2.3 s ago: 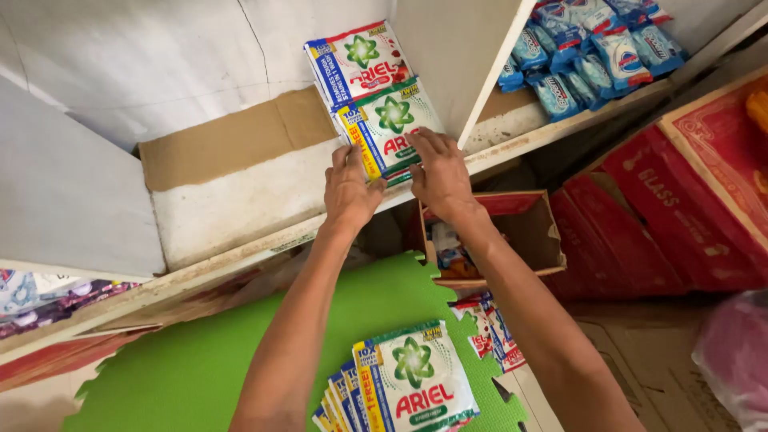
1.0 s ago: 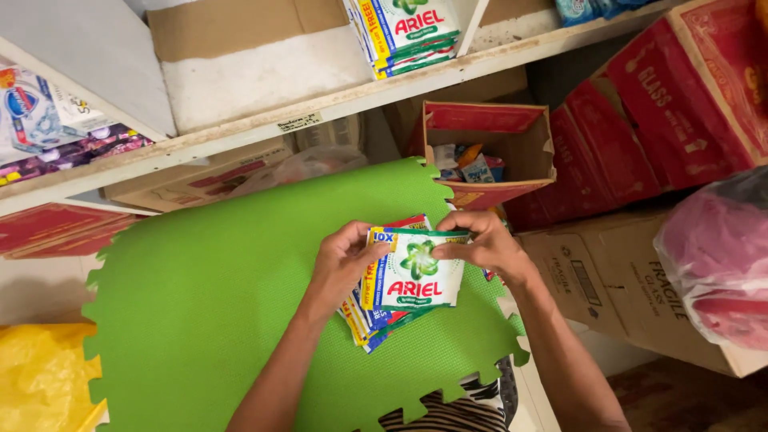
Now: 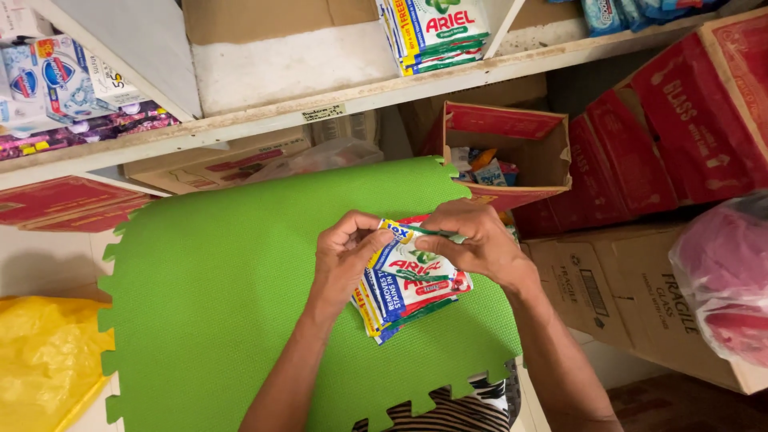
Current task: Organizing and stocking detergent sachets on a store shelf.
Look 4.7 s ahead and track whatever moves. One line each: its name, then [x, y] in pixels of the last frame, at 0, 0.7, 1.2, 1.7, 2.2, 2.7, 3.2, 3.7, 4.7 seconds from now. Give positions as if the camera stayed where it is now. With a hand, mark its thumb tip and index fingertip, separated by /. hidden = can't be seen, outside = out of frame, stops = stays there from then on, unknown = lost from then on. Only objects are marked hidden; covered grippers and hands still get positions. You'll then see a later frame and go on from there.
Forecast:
green and white Ariel detergent sachet: [415, 250] [412, 240] [415, 232] [412, 241] [414, 236] [414, 269] [403, 228] [410, 229] [415, 235]
left hand: [388, 234]/[386, 233] [400, 225]/[395, 225] [392, 228]/[390, 229] [402, 239]/[397, 229] [394, 250]/[393, 234] [380, 285]/[389, 266] [367, 243]/[371, 237] [385, 256]/[382, 229] [392, 252]/[388, 222]
right hand: [418, 247]/[422, 234] [410, 238]/[415, 221] [439, 233]/[445, 220] [434, 237]/[432, 228] [431, 234]/[429, 220] [434, 272]/[428, 251] [434, 239]/[426, 229] [437, 255]/[433, 230] [449, 239]/[447, 223]

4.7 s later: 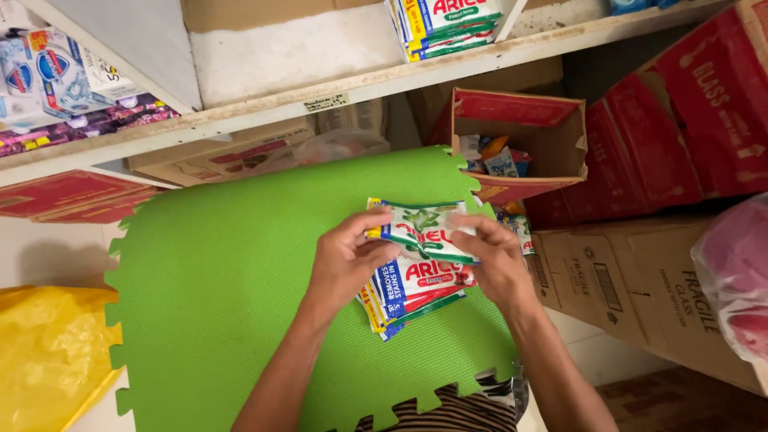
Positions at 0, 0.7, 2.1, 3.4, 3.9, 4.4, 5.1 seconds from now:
green and white Ariel detergent sachet: [420, 232] [411, 247] [409, 249] [403, 207] [418, 213] [409, 223] [408, 196]
left hand: [395, 250]/[392, 219] [390, 236]/[388, 226] [399, 225]/[400, 223] [347, 193]/[374, 180] [396, 212]/[406, 191] [364, 179]/[382, 207] [392, 192]/[382, 174]
right hand: [456, 236]/[454, 219] [430, 239]/[428, 206] [416, 227]/[422, 215] [429, 241]/[410, 228] [447, 207]/[443, 173] [410, 217]/[417, 216] [431, 201]/[430, 185]

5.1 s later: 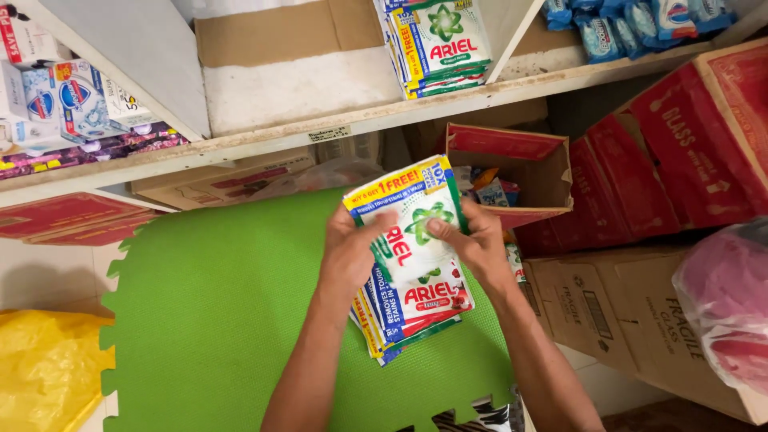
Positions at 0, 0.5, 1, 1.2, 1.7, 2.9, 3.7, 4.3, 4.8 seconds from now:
green and white Ariel detergent sachet: [408, 220] [427, 223] [428, 172] [430, 136] [437, 55] [440, 74] stops
red and white Ariel detergent sachet: [419, 292] [419, 292] [419, 292] [419, 292] [419, 292] [419, 292] [415, 292] [411, 303] [408, 307]
left hand: [394, 216]/[384, 199] [395, 224]/[401, 199] [399, 178]/[405, 171] [407, 149]/[411, 132] [414, 82]/[403, 45] [400, 267]/[383, 229] [399, 279]/[391, 258] [394, 278]/[393, 270] [391, 279]/[391, 268]
right hand: [430, 225]/[429, 210] [460, 214]/[463, 203] [460, 185]/[473, 141] [469, 142]/[469, 119] [479, 62]/[475, 35] [447, 215]/[448, 198] [420, 278]/[419, 235] [410, 283]/[410, 265] [403, 283]/[406, 269]

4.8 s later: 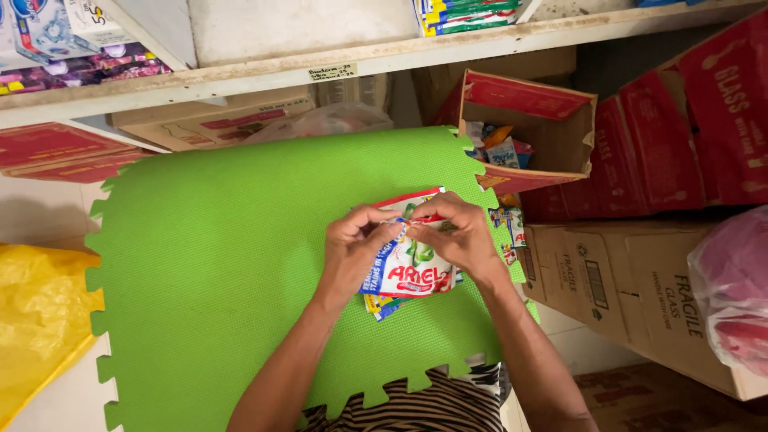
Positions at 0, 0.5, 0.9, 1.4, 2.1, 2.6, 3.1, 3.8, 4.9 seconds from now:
red and white Ariel detergent sachet: [410, 258] [402, 258] [396, 253] [396, 249] [400, 255] [397, 241] [388, 240] [386, 234] [395, 227]
left hand: [397, 227]/[398, 215] [407, 238]/[399, 220] [399, 223]/[392, 221] [403, 219]/[392, 218] [407, 224]/[402, 219] [392, 210]/[389, 205] [384, 218]/[379, 205] [370, 198]/[373, 197] [384, 217]/[374, 189]
right hand: [410, 232]/[414, 217] [424, 234]/[428, 213] [431, 221]/[432, 217] [422, 211]/[425, 209] [419, 215]/[425, 211] [419, 223]/[422, 222] [428, 212]/[426, 214] [418, 219]/[416, 208] [412, 229]/[408, 210]

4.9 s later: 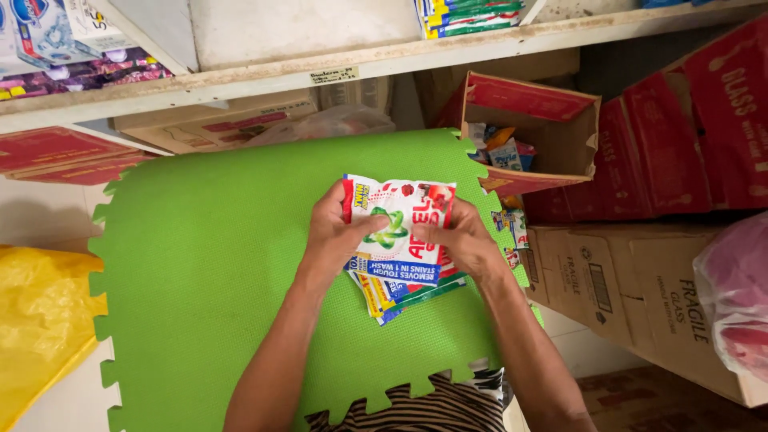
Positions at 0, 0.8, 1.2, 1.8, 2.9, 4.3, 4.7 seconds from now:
red and white Ariel detergent sachet: [397, 230] [405, 214] [406, 222] [421, 238] [417, 237] [409, 213] [402, 213]
left hand: [386, 220]/[376, 192] [384, 219]/[383, 215] [407, 223]/[408, 214] [371, 252]/[380, 243] [390, 213]/[390, 202] [390, 207]/[382, 192] [383, 202]/[377, 200]
right hand: [414, 232]/[411, 214] [435, 220]/[432, 185] [431, 226]/[432, 195] [490, 239]/[482, 233] [426, 215]/[425, 206] [420, 195]/[427, 189] [406, 209]/[405, 195]

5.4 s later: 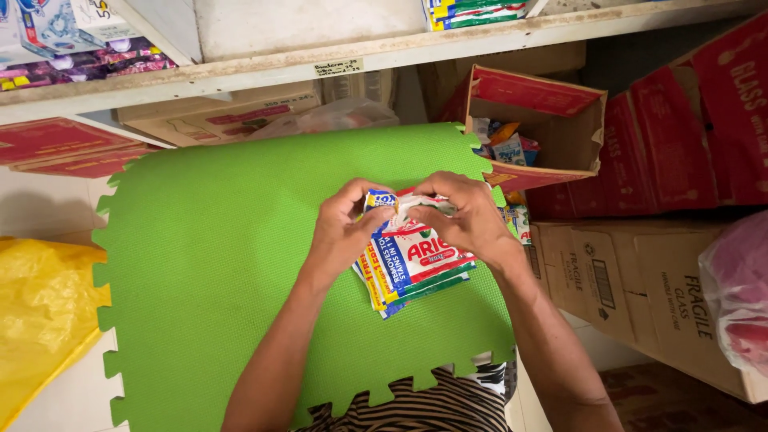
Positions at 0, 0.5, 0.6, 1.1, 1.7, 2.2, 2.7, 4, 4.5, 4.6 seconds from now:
red and white Ariel detergent sachet: [406, 210] [406, 213] [406, 215] [410, 211] [410, 210] [407, 214] [410, 211] [439, 167] [451, 36] outside
left hand: [391, 210]/[389, 198] [391, 212]/[386, 197] [389, 211]/[384, 196] [391, 215]/[380, 201] [373, 196]/[371, 200] [375, 197]/[376, 201] [378, 201]/[377, 196] [417, 197]/[400, 145] [413, 84]/[395, 19] [419, 26]/outside
right hand: [412, 214]/[413, 200] [416, 213]/[415, 195] [422, 218]/[420, 188] [430, 221]/[424, 207] [431, 216]/[433, 217] [420, 209]/[421, 203] [433, 203]/[435, 196] [471, 188]/[476, 158] [483, 67]/[498, 26] [493, 14]/outside

